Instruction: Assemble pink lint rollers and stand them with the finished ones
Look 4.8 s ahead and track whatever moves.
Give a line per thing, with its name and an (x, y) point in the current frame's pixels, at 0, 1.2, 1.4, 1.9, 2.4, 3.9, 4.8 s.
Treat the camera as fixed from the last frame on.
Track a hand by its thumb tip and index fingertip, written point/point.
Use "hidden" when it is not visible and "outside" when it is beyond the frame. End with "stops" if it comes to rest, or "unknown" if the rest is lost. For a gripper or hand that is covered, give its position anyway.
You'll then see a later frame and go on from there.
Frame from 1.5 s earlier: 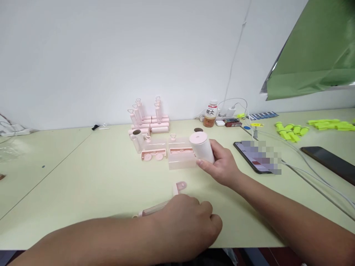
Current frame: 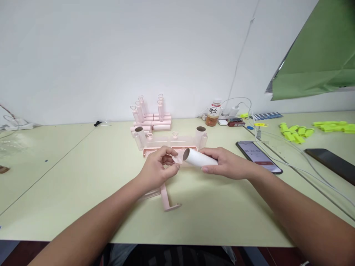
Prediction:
white lint roll: (200, 159) (184, 157) (184, 158) (178, 152) (171, 144) (208, 152) (208, 152)
pink roller frame: (165, 197) (165, 197) (165, 197) (165, 197) (165, 197) (170, 201) (190, 185)
clear roller handle: (150, 195) (150, 195) (150, 195) (150, 195) (150, 195) hidden (169, 183)
round pink roll cap: (177, 159) (180, 174) stops
round pink roll cap: hidden (202, 161) (202, 162) (196, 161) (190, 174) stops
left hand: (178, 166)/(178, 158) (177, 154)/(175, 148) (176, 154)/(174, 147) (171, 148)/(168, 143) (163, 141)/(160, 139) (190, 182)/(181, 183) (184, 194)/(185, 181)
right hand: (201, 170)/(194, 161) (200, 157)/(183, 153) (200, 162)/(183, 153) (197, 161)/(189, 151) (194, 172)/(188, 175) (204, 150)/(207, 139) (184, 180)/(184, 191)

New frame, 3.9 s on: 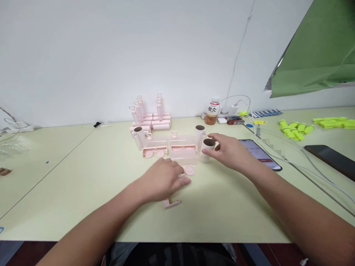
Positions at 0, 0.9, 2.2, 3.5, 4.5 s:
pink roller frame: (169, 199) (188, 184) (187, 203) (188, 172) (188, 172)
clear roller handle: hidden (168, 182) (154, 164) (168, 177) (168, 168)
round pink roll cap: (189, 171) (189, 171) (189, 171) (190, 179) hidden
left hand: (189, 181)/(181, 182) (183, 193)/(184, 180) (170, 173)/(165, 174) (171, 184)/(163, 182) (173, 175)/(166, 172)
right hand: (203, 149)/(206, 138) (183, 179)/(183, 190) (190, 199)/(202, 203) (181, 244)/(175, 194) (177, 214)/(171, 186)

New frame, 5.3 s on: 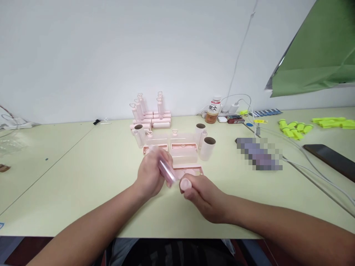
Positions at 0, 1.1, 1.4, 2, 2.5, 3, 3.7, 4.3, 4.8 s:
clear roller handle: (165, 169) (157, 155) (183, 173) (211, 159) (212, 159) (211, 157) stops
pink heart-loop handle cap: (185, 185) (176, 150) stops
left hand: (158, 143)/(165, 158) (181, 158)/(171, 162) (208, 189)/(198, 173) (179, 182)/(175, 172) (178, 178)/(174, 177) (176, 175)/(174, 176) (177, 174)/(174, 174) (179, 172)/(176, 168) (139, 108)/(133, 105)
right hand: (184, 191)/(186, 197) (171, 145)/(173, 141) (189, 164)/(199, 166) (210, 153)/(218, 154) (212, 168)/(220, 171) (210, 166)/(217, 172) (197, 193)/(193, 180) (196, 188)/(194, 172) (181, 202)/(178, 193)

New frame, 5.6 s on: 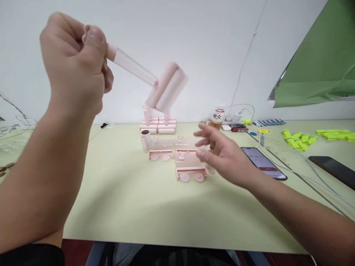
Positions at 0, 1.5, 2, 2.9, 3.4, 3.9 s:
white lint roll: (170, 89) (132, 127) (136, 129) (188, 166) (177, 195) (171, 196)
pink roller frame: (161, 84) (125, 129) (129, 130) (172, 155) (155, 187) (146, 192)
clear roller handle with heart loop: (129, 64) (97, 137) (101, 137) hidden hidden hidden
clear roller cover: (175, 92) (154, 164) (155, 163) hidden hidden (159, 162)
round pink roll cap: hidden hidden hidden (183, 153) (165, 189) (158, 192)
left hand: (102, 39)/(99, 45) (121, 124)/(122, 139) (125, 126)/(126, 141) (174, 166)/(168, 158) (163, 204)/(158, 184) (156, 205)/(150, 191)
right hand: (195, 151)/(196, 128) (162, 171)/(166, 162) (163, 169)/(167, 158) (178, 178)/(180, 167) (170, 213)/(169, 190) (167, 214)/(167, 192)

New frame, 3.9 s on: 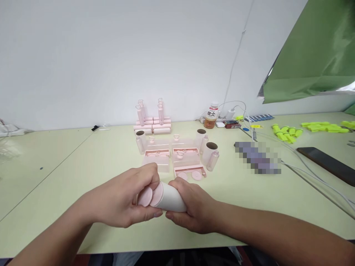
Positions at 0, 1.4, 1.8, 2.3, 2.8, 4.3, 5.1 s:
white lint roll: (171, 198) (203, 165) (193, 160) (183, 171) (184, 172) (187, 158) (165, 153)
pink roller frame: (145, 197) (188, 191) (189, 206) stops
clear roller handle with heart loop: hidden (166, 208) (166, 205) (168, 201) stops
round pink roll cap: (157, 195) (200, 154) (182, 151) (168, 166) (163, 167) (160, 183) (159, 184)
left hand: (156, 210)/(149, 195) (213, 234)/(209, 235) (204, 216)/(191, 213) (174, 177)/(172, 162) (172, 176)/(163, 164) (165, 174)/(165, 172) (151, 150)/(145, 156)
right hand: (168, 216)/(167, 194) (195, 178)/(195, 166) (187, 173)/(185, 156) (182, 181)/(176, 165) (183, 183)/(177, 167) (191, 163)/(184, 154) (189, 161)/(185, 159)

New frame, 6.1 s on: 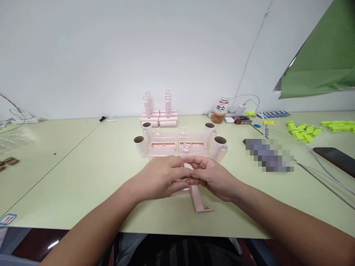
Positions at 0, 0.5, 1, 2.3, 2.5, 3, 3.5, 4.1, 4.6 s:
pink roller frame: (197, 199) (197, 199) (197, 194) (186, 192) (177, 208) (175, 190) (149, 177) (162, 166) (164, 168)
clear roller handle with heart loop: (182, 192) (182, 192) (172, 191) (165, 183) (168, 196) (151, 183) (121, 176) (145, 174) (147, 177)
round pink roll cap: (188, 167) (155, 171) (155, 173) hidden hidden hidden hidden (153, 176) (155, 176)
left hand: (186, 180)/(188, 173) (159, 174)/(158, 174) (152, 176)/(150, 176) (177, 195)/(180, 188) (174, 210)/(175, 196) (162, 195)/(170, 191) (135, 180)/(134, 183) (145, 173)/(144, 178) (149, 180)/(145, 185)
right hand: (188, 174)/(181, 162) (189, 177)/(185, 175) (193, 187)/(193, 184) (184, 191)/(190, 202) (181, 203)/(189, 212) (181, 189)/(184, 193) (178, 189)/(177, 207) (150, 235)/(151, 188) (144, 252)/(150, 191)

